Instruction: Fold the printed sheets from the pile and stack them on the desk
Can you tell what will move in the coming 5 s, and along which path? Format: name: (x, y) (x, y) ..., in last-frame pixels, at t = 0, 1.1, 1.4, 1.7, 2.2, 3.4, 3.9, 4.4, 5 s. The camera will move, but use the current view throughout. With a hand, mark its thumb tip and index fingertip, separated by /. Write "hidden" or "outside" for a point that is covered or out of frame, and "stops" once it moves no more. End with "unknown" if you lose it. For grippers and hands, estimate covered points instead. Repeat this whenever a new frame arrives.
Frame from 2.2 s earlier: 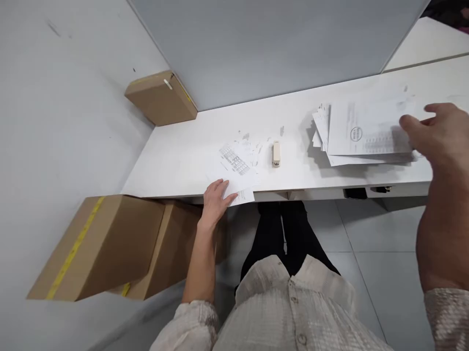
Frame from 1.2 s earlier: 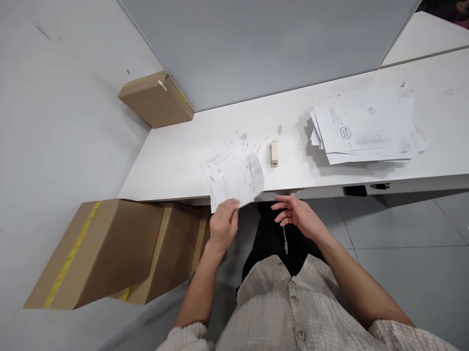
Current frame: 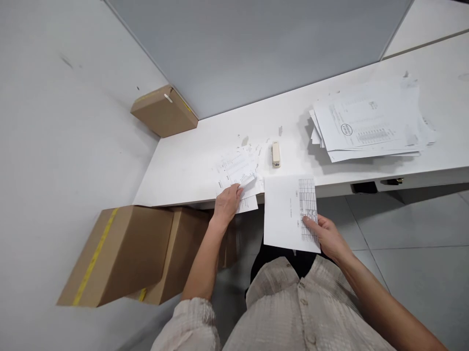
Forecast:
printed sheets with tables: (291, 213) (291, 208) (289, 211) (300, 179) (297, 153) (310, 207) (303, 190) (302, 190) (378, 145)
left hand: (242, 190)/(240, 187) (264, 220)/(265, 222) (269, 205)/(272, 203) (271, 188)/(273, 193) (268, 164)/(272, 163) (271, 183)/(268, 170) (268, 168)/(275, 158) (266, 171)/(275, 161) (242, 191)/(240, 180)
right hand: (303, 217)/(297, 214) (307, 213)/(303, 208) (309, 219)/(303, 214) (326, 194)/(319, 185) (313, 163)/(309, 150) (324, 206)/(320, 199) (313, 190)/(311, 184) (313, 189)/(311, 183) (398, 158)/(398, 148)

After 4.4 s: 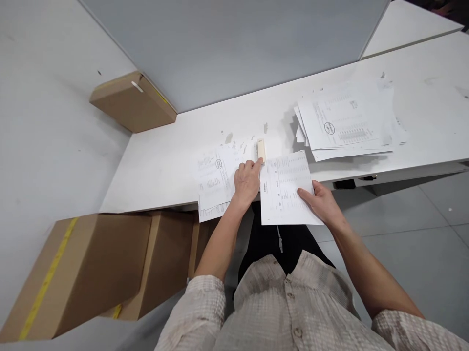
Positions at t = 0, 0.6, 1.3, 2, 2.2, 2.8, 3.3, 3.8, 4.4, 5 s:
printed sheets with tables: (288, 189) (360, 144) (355, 124) stops
printed sheets with round stamp: (215, 176) (215, 176) (215, 176) (254, 199) (277, 208) (277, 216) (277, 210) (287, 178) (280, 166) (280, 160)
left hand: (251, 171)/(260, 160) (226, 193)/(224, 181) (228, 201)/(230, 194) (250, 234)/(258, 225) (229, 211)/(230, 203) (216, 198)/(220, 194) (273, 244)/(275, 236) (242, 182)/(247, 169) (248, 165)/(254, 165) (249, 163)/(254, 164)
right hand: (298, 189)/(297, 182) (377, 159)/(377, 148) (290, 189)/(289, 174) (265, 198)/(259, 203) (286, 208)/(280, 210) (289, 214)/(281, 213) (287, 211)/(284, 205) (300, 187)/(294, 177) (292, 172)/(289, 163) (292, 167)/(289, 160)

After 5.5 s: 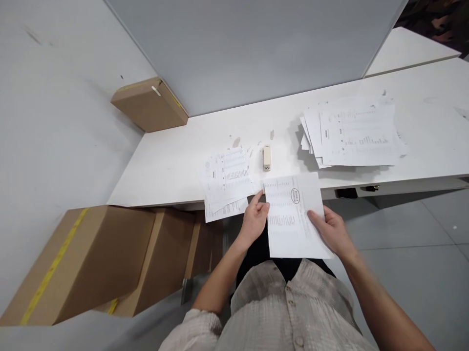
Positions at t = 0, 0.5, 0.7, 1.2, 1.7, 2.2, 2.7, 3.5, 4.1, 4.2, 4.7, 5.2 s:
printed sheets with round stamp: (296, 214) (293, 198) (291, 197) (291, 196) (294, 205) (375, 123) (357, 133) stops
printed sheets with text columns: (228, 177) (228, 177) (228, 177) (228, 177) (228, 177) (228, 177) (225, 179) (249, 212) (282, 226) (280, 226) (274, 218) (287, 220)
left hand: (270, 203)/(264, 190) (264, 195)/(260, 183) (263, 188)/(263, 180) (261, 175)/(270, 164) (254, 173)/(264, 160) (231, 199)/(229, 187) (228, 194)/(231, 193) (257, 245)/(261, 240) (228, 202)/(236, 188) (227, 199)/(234, 188) (251, 231)/(262, 222) (257, 219)/(253, 206)
right hand: (310, 211)/(306, 209) (304, 194)/(300, 191) (302, 192)/(299, 188) (302, 191)/(300, 190) (305, 202)/(302, 200) (402, 124)/(398, 121) (297, 190)/(297, 177) (269, 204)/(261, 204) (296, 217)/(290, 217) (294, 217)/(288, 217) (299, 207)/(288, 212) (303, 215)/(298, 207)

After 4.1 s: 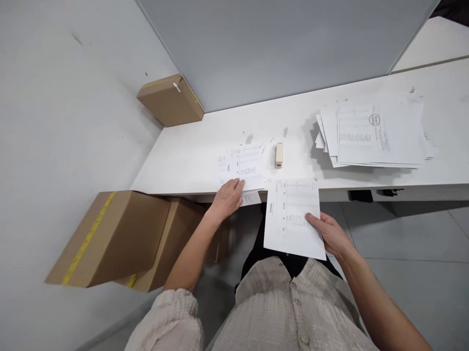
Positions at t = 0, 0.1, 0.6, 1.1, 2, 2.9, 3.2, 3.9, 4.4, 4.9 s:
printed sheets with text columns: (293, 217) (291, 217) (286, 208) (298, 208) (301, 160) (306, 204) (304, 196) (302, 192) (298, 194) (411, 143)
left hand: (238, 195)/(246, 182) (237, 192)/(244, 182) (260, 223)/(271, 216) (266, 213)/(263, 200) (271, 160)/(271, 150) (279, 188)/(270, 175) (280, 187)/(274, 174) (267, 173)/(278, 159) (268, 175)/(278, 160) (244, 191)/(242, 179)
right hand: (305, 214)/(299, 213) (303, 214)/(297, 213) (309, 204)/(297, 209) (313, 212)/(308, 205) (314, 169)/(310, 161) (316, 201)/(312, 196) (313, 193)/(311, 189) (312, 190)/(310, 187) (311, 193)/(310, 188) (423, 161)/(424, 151)

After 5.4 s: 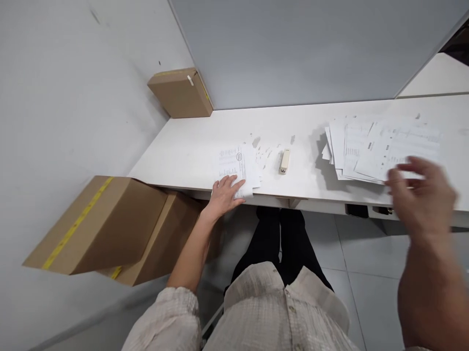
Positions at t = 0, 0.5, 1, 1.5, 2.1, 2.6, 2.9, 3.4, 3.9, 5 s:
printed sheets with round stamp: (234, 166) (234, 166) (227, 161) (224, 169) (266, 214) (262, 215) (267, 215) (268, 217) (268, 219) (281, 214)
left hand: (243, 200)/(244, 182) (235, 178)/(239, 177) (235, 182)/(237, 179) (237, 190)/(241, 187) (231, 185)/(233, 181) (231, 185)/(229, 189) (226, 185)/(230, 188) (229, 186)/(230, 190) (227, 188)/(232, 192) (256, 204)/(259, 211)

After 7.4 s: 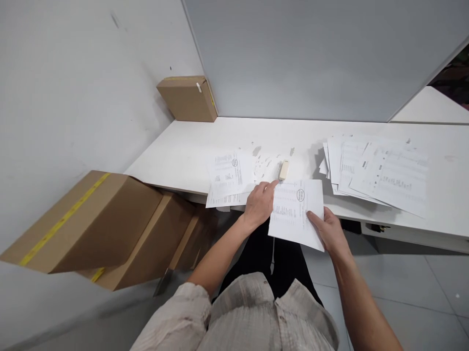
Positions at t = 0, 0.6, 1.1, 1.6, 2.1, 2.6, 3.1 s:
printed sheets with round stamp: (298, 212) (298, 213) (395, 180) (380, 171) stops
printed sheet with round stamp: (229, 173) (229, 173) (229, 173) (228, 171) (227, 173) (272, 218) (285, 228)
left hand: (271, 193)/(277, 183) (270, 187)/(282, 177) (242, 194)/(241, 184) (241, 190)/(242, 190) (238, 187)/(240, 189) (257, 223)/(256, 221) (241, 192)/(242, 190)
right hand: (308, 212)/(309, 207) (309, 214)/(310, 208) (403, 191)/(409, 187) (348, 203)/(341, 195) (272, 214)/(270, 210) (284, 225)/(278, 223) (295, 236)/(289, 228)

